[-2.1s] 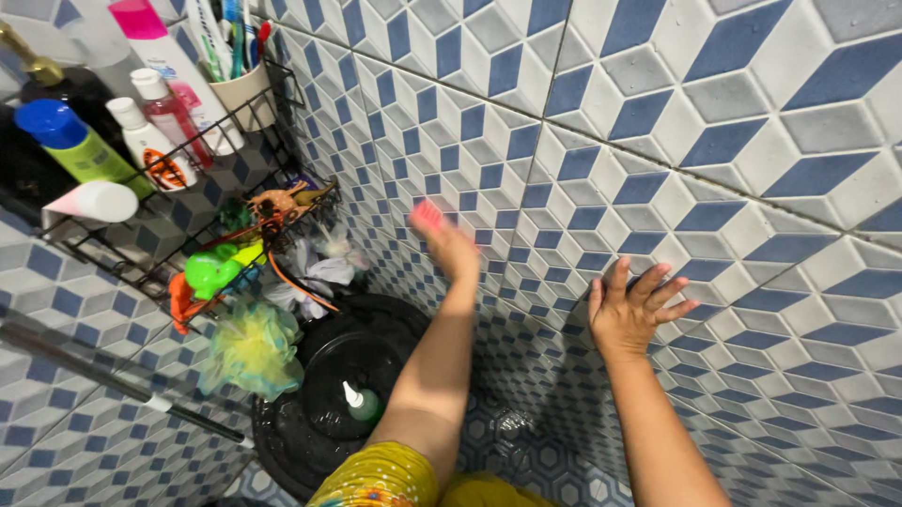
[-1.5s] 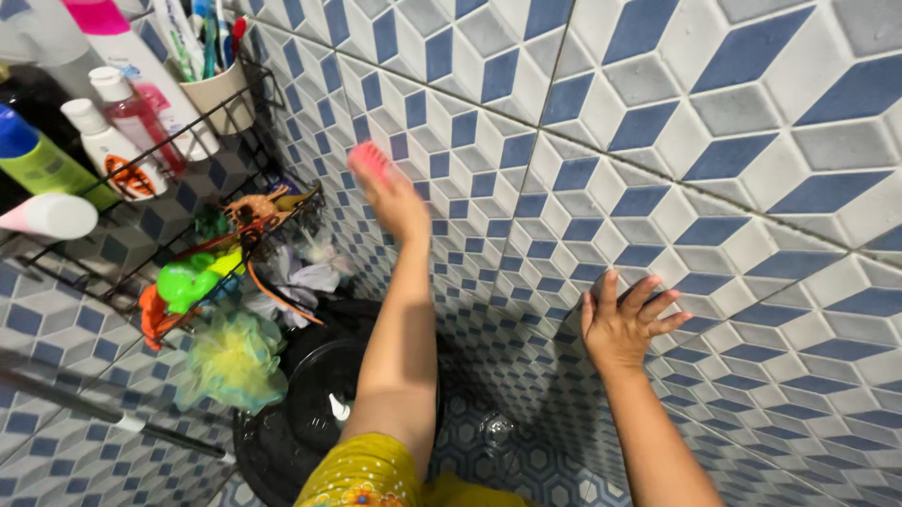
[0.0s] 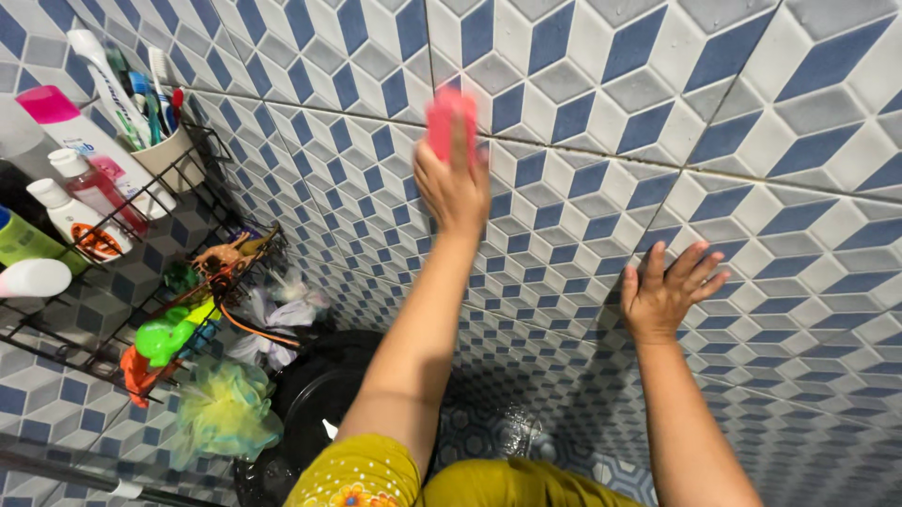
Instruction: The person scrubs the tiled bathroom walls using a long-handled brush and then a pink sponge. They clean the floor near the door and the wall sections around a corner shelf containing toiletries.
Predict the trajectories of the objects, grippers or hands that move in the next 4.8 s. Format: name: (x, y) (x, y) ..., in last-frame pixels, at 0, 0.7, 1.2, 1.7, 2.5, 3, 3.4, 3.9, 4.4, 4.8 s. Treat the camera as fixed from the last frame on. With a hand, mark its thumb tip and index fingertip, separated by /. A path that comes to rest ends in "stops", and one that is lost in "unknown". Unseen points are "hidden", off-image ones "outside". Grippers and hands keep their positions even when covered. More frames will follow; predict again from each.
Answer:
pink scrub brush: (451, 130) (540, 143) (577, 146) (607, 256) (626, 284) (598, 283) (592, 270) (555, 312) (581, 235) (512, 310)
left hand: (484, 153)/(458, 117) (557, 170)/(560, 142) (592, 176)/(599, 142) (615, 272)/(641, 257) (612, 304)/(617, 263) (571, 317)/(586, 291) (534, 286)/(550, 261) (432, 211)/(430, 128) stops
right hand: (629, 269)/(660, 243) (623, 275)/(651, 247) (623, 280)/(644, 251) (624, 289)/(639, 261) (609, 313)/(617, 289) (594, 301)/(595, 292) (577, 282)/(632, 266) (562, 326)/(567, 299) (578, 258)/(587, 244) (536, 323)/(505, 310)

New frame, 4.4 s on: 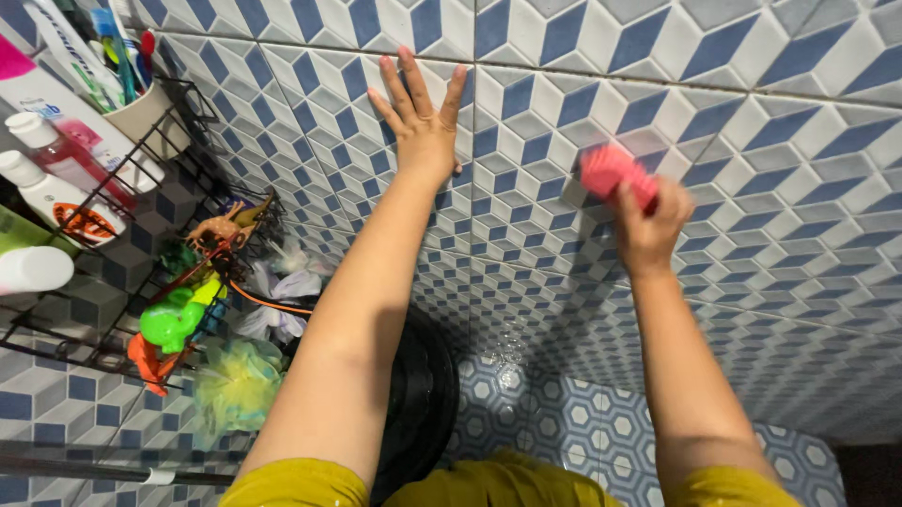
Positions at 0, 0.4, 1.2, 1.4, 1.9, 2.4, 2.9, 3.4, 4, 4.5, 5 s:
pink scrub brush: (620, 177) (541, 261) (483, 210) (488, 174) (541, 229) (635, 248) (699, 215) (689, 243) (710, 292) (730, 315) (847, 235)
left hand: (455, 158)/(465, 68) (454, 161)/(462, 65) (440, 142)/(461, 70) (434, 127)/(460, 71) (455, 167)/(460, 71) (618, 156)/(595, 81) (671, 143)/(672, 87) (666, 148)/(673, 93) (658, 152)/(663, 96) (659, 152)/(658, 99) (657, 149)/(653, 97)
right hand: (616, 202)/(629, 186) (566, 272)/(535, 261) (507, 231)/(478, 214) (509, 202)/(486, 180) (562, 244)/(547, 235) (650, 260)/(642, 250) (706, 242)/(698, 225) (709, 269)/(686, 250) (741, 304)/(711, 290) (753, 322)/(721, 309) (837, 256)/(852, 250)

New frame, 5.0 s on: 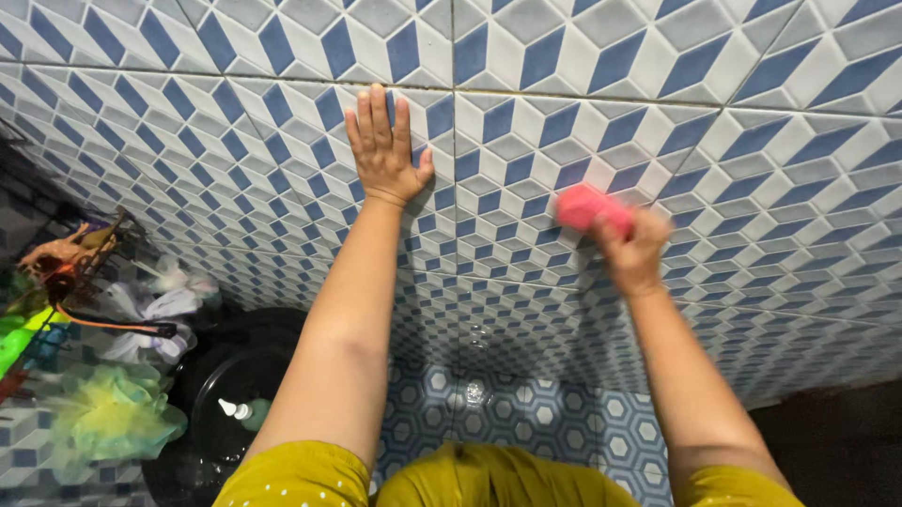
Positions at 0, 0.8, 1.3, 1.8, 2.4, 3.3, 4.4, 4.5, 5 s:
pink scrub brush: (596, 213) (618, 142) (767, 116) (559, 98) (450, 144) (661, 167) (556, 122) outside (529, 100)
left hand: (429, 146)/(400, 99) (427, 150)/(399, 104) (428, 153)/(401, 107) (428, 156)/(402, 109) (429, 158)/(402, 111) (422, 164)/(399, 120) (541, 91)/(547, 26) outside (553, 95)/(604, 54)
right hand: (589, 232)/(604, 226) (599, 167)/(643, 142) (705, 139)/(779, 131) (535, 135)/(573, 102) (452, 173)/(449, 139) (636, 191)/(682, 178) (612, 160)/(596, 160) (760, 86)/(797, 56) (802, 87)/(878, 18)

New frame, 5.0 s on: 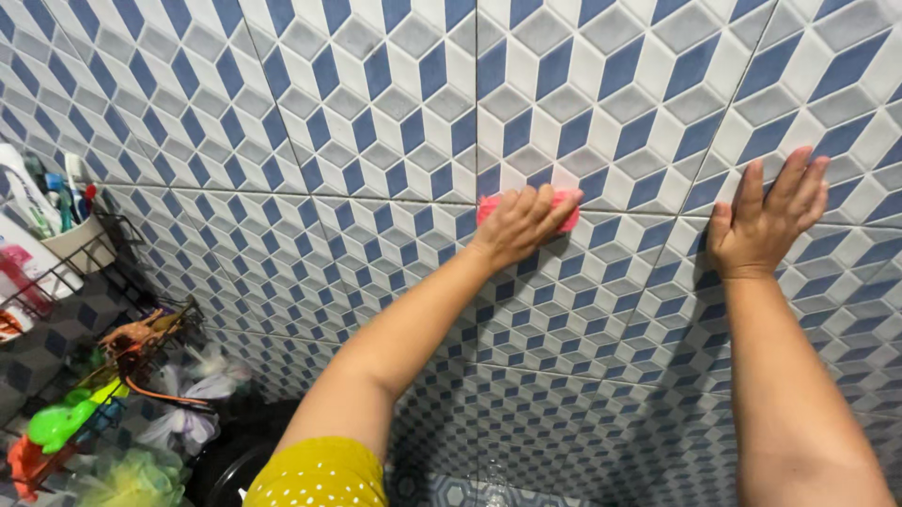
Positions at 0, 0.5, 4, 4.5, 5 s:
pink scrub brush: (528, 210) (546, 55) (722, 137) (692, 131) (661, 124)
left hand: (546, 206)/(577, 181) (592, 70)/(586, 29) (747, 132)/(794, 98) unknown
right hand: (723, 201)/(755, 159) (720, 205)/(761, 166) (717, 239)/(735, 207) stops

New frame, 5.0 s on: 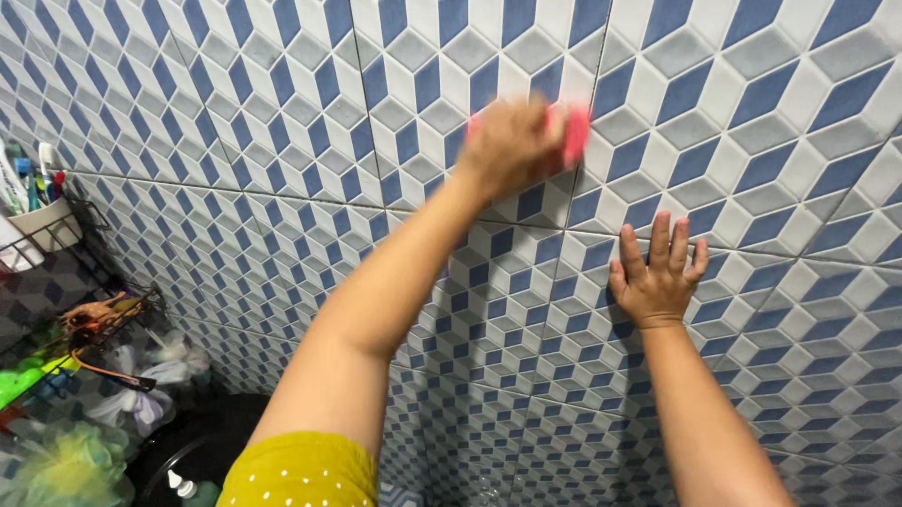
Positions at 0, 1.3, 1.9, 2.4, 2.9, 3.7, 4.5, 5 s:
pink scrub brush: (533, 135) (600, 132) (624, 6) (602, 20) outside (347, 84) (610, 189) outside
left hand: (543, 134)/(558, 108) (636, 148)/(636, 104) (658, 27)/outside (622, 34)/(630, 3) outside (375, 81)/(319, 61) (646, 199)/(586, 174) (522, 134)/(517, 73)
right hand: (615, 256)/(624, 223) (617, 255)/(628, 223) (615, 256)/(626, 223) (612, 257)/(623, 224) (614, 256)/(624, 224) (613, 257)/(624, 220) (580, 278)/(626, 227) outside

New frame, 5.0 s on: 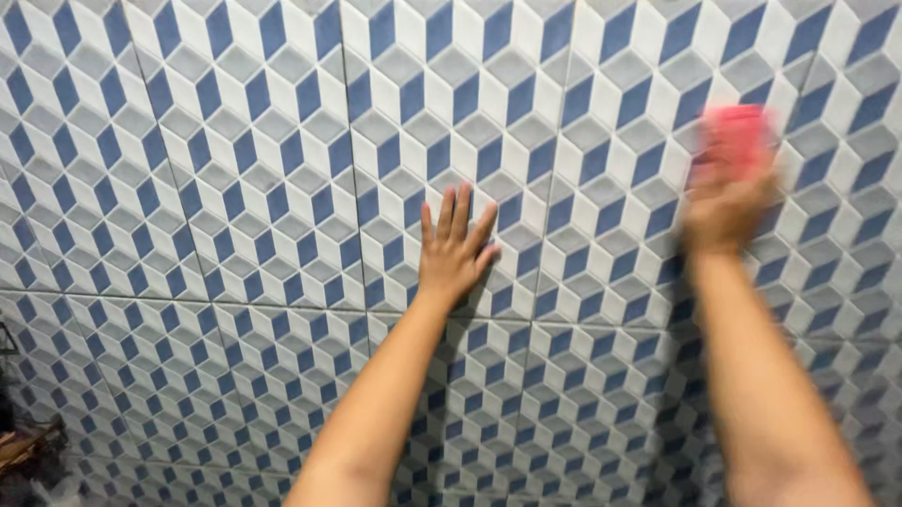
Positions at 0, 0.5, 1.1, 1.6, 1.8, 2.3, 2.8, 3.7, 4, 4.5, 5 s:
pink scrub brush: (736, 145) (570, 69) (589, 51) (863, 137) (676, 124) (823, 176) (547, 243) (622, 290) (714, 321) (639, 368) (512, 391)
left hand: (498, 245)/(494, 201) (493, 251)/(488, 209) (496, 252)/(488, 212) (501, 264)/(487, 225) (500, 266)/(484, 228) (497, 299)/(483, 263) (494, 306)/(483, 272) (493, 323)/(485, 290) (497, 324)/(487, 291) (481, 412)/(473, 349) (467, 409)/(479, 348)
right hand: (713, 164)/(750, 132) (554, 116)/(556, 65) (558, 55)/(568, 44) (826, 120)/(860, 95) (654, 140)/(684, 122) (804, 190)/(837, 167) (539, 265)/(539, 236) (603, 304)/(616, 283) (687, 326)/(715, 314) (623, 372)/(650, 363) (508, 405)/(507, 390)

